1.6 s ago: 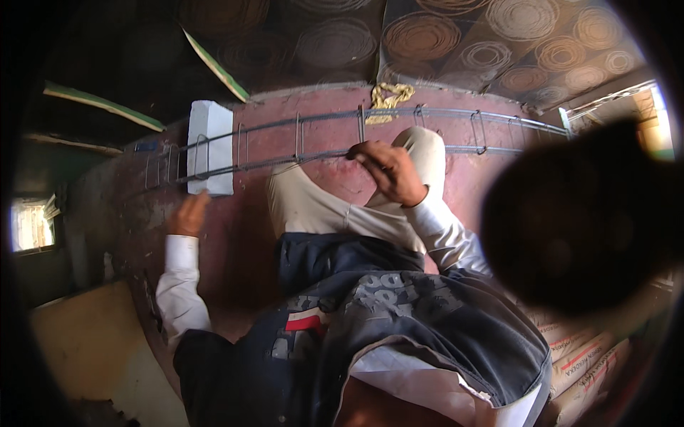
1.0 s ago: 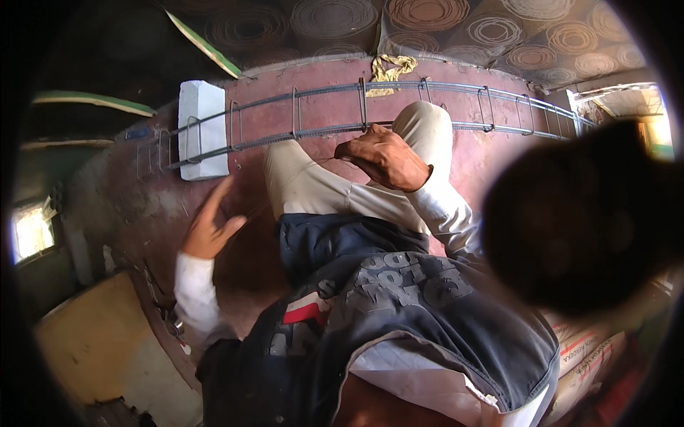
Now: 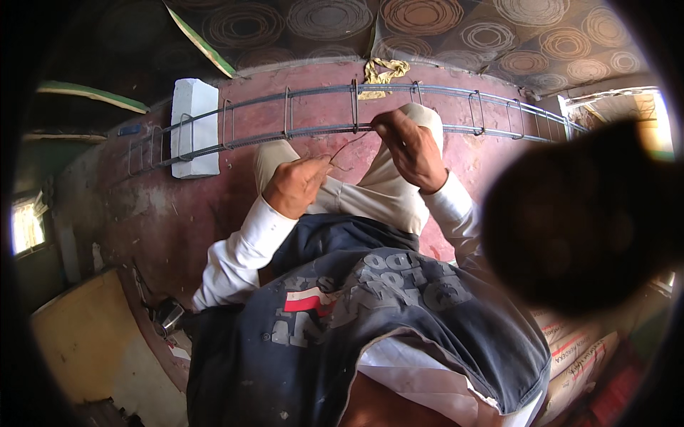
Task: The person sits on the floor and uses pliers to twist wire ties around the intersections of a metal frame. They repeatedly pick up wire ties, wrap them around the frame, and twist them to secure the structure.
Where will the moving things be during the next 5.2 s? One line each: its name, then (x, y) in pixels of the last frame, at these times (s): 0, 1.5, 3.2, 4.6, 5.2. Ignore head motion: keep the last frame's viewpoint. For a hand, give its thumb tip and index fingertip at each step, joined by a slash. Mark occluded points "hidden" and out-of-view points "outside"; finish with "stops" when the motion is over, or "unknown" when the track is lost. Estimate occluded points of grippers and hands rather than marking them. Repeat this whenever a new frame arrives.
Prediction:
left hand: (323, 173)/(328, 167) (309, 162)/(308, 156) (262, 106)/(261, 96) (211, 77)/(214, 67) (172, 74)/(172, 71)
right hand: (380, 136)/(374, 131) (393, 202)/(391, 206) (441, 201)/(427, 202) (601, 92)/(590, 79) (514, 247)/(501, 250)

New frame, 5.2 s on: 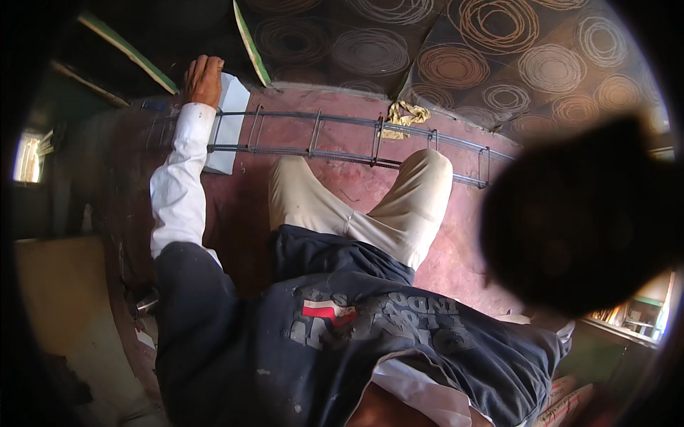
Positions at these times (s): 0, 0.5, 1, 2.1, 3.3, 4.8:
left hand: (219, 64)/(220, 62) (218, 72)/(218, 69) (332, 109)/(333, 101) (333, 165)/(340, 154) (292, 145)/(299, 136) (259, 144)/(256, 157)
right hand: (507, 278)/(495, 281) (484, 219)/(472, 225) (372, 161)/(374, 146) (409, 223)/(392, 217) (438, 221)/(430, 220) (476, 186)/(474, 180)

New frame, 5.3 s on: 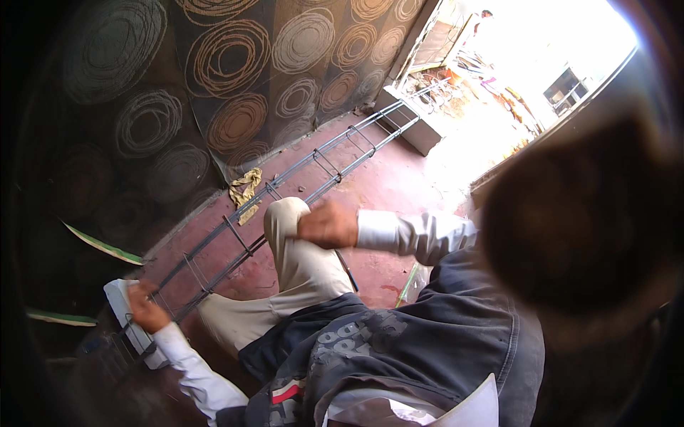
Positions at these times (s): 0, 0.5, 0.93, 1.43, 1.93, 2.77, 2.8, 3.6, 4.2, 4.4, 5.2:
thin binding wire: hidden hidden (179, 326) (211, 326) (192, 344) (179, 305) (175, 301) (177, 288) (188, 266) (191, 260) (193, 253)
left hand: (138, 291)/(140, 283) (124, 302)/(126, 289) (156, 320)/(163, 304) (211, 337)/(223, 336) (176, 346)/(178, 335) (180, 318)/(175, 307) (179, 318)/(175, 308) (186, 303)/(188, 297) (196, 289)/(198, 292) (192, 263)/(199, 267) (198, 256)/(205, 260)
right hand: (306, 238)/(293, 235) (276, 291)/(262, 292) (274, 303)/(261, 296) (242, 284)/(235, 282) (241, 331)/(226, 333) (178, 302)/(177, 294) (172, 299)/(173, 292) (173, 254)/(178, 243) (183, 258)/(204, 247) (186, 255)/(205, 245) (188, 244)/(189, 245)

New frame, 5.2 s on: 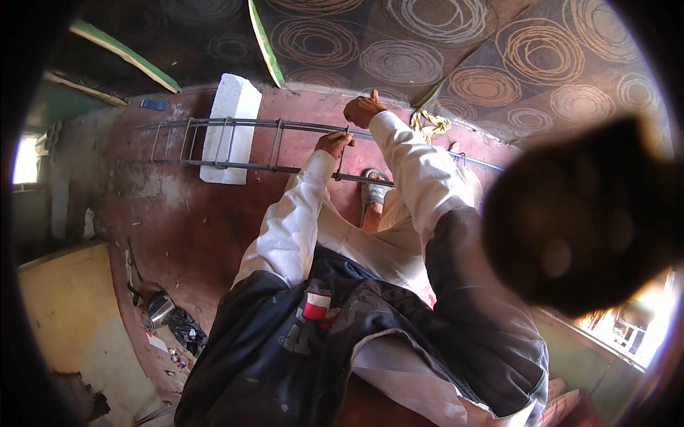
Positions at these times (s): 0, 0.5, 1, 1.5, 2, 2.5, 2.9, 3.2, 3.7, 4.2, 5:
thin binding wire: (348, 128) (344, 125) (351, 134) (348, 130) (357, 135) (353, 131) (351, 126) (351, 115) (353, 96) (354, 74) (356, 125)
left hand: (351, 136)/(351, 143) (344, 135)/(345, 140) (354, 129)/(347, 142) (350, 129)/(341, 136) (353, 129)/(345, 137) (355, 130)/(346, 139) (354, 139)/(349, 142) (349, 127)/(348, 126) (348, 115)/(351, 110) (372, 49)/(370, 44) (355, 128)/(360, 131)
right hand: (352, 117)/(351, 118) (348, 111)/(351, 109) (360, 139)/(361, 133) (353, 134)/(355, 132) (366, 136)/(365, 134) (362, 129)/(356, 125) (352, 123)/(356, 118) (350, 125)/(353, 121) (355, 127)/(353, 124) (353, 119)/(354, 122) (347, 121)/(363, 123)

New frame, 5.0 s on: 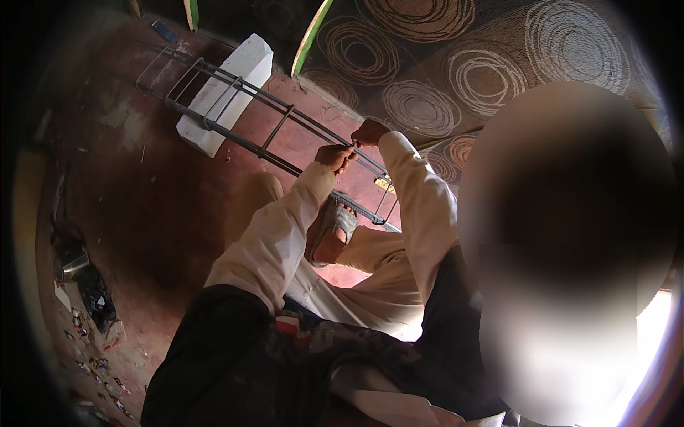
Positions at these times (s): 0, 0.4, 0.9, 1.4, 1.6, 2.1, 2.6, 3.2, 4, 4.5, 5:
metal pincer pliers: hidden hidden hidden (362, 293) (371, 290) (449, 215) (395, 136) (389, 133) (382, 131) (398, 120) (388, 129)
thin binding wire: (354, 145) (370, 106) (361, 121) (352, 137) (348, 144) (354, 143) (354, 139) (354, 142) (355, 145) hidden hidden
left hand: (352, 147)/(355, 152) (348, 148)/(350, 150) (336, 142)/(337, 145) (342, 146)/(344, 151) (345, 148)/(346, 153) (353, 150)/(353, 155) (351, 148)/(351, 154) (355, 149)/(355, 157) (355, 151)/(352, 156) (411, 139)/(404, 132) (409, 136)/(397, 139)
right hand: (347, 137)/(360, 146) (357, 141)/(353, 139) (385, 138)/(385, 117) (349, 298)/(361, 302) (358, 299)/(367, 301) (459, 243)/(457, 234) (418, 143)/(403, 125) (417, 135)/(398, 125) (409, 125)/(405, 114) (412, 123)/(408, 116) (406, 113)/(405, 105)

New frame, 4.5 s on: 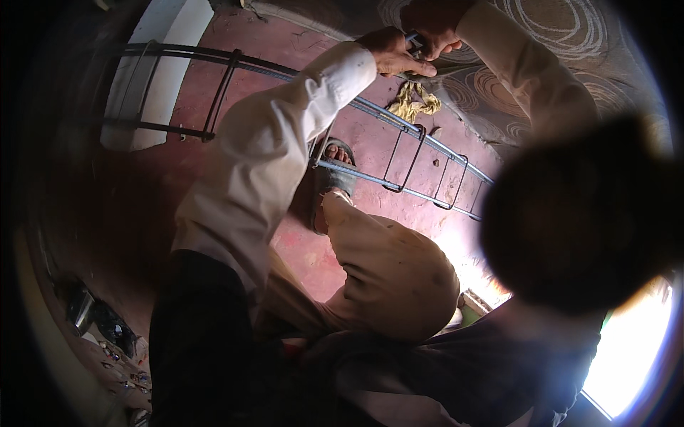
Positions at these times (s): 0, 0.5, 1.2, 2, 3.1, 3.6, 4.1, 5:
metal pincer pliers: (413, 47) (400, 61) (395, 63) (388, 53) (375, 46) (434, 60) (485, 234) (377, 246)
thin binding wire: hidden hidden hidden (348, 84) (346, 79) (387, 75) (385, 113) (382, 167)
left hand: (435, 74)/(421, 63) (434, 72)/(413, 74) (431, 77)/(406, 69) (405, 51)/(395, 33) (346, 45)/(334, 53) (392, 101)/(378, 86) (452, 207)/(450, 198) (372, 178)/(378, 183)
right hand: (438, 54)/(429, 41) (427, 38)/(424, 25) (429, 40)/(429, 26) (447, 66)/(462, 53) (419, 22)/(405, 11) (482, 59)/(482, 38) (494, 241)/(495, 247) (443, 236)/(449, 228)

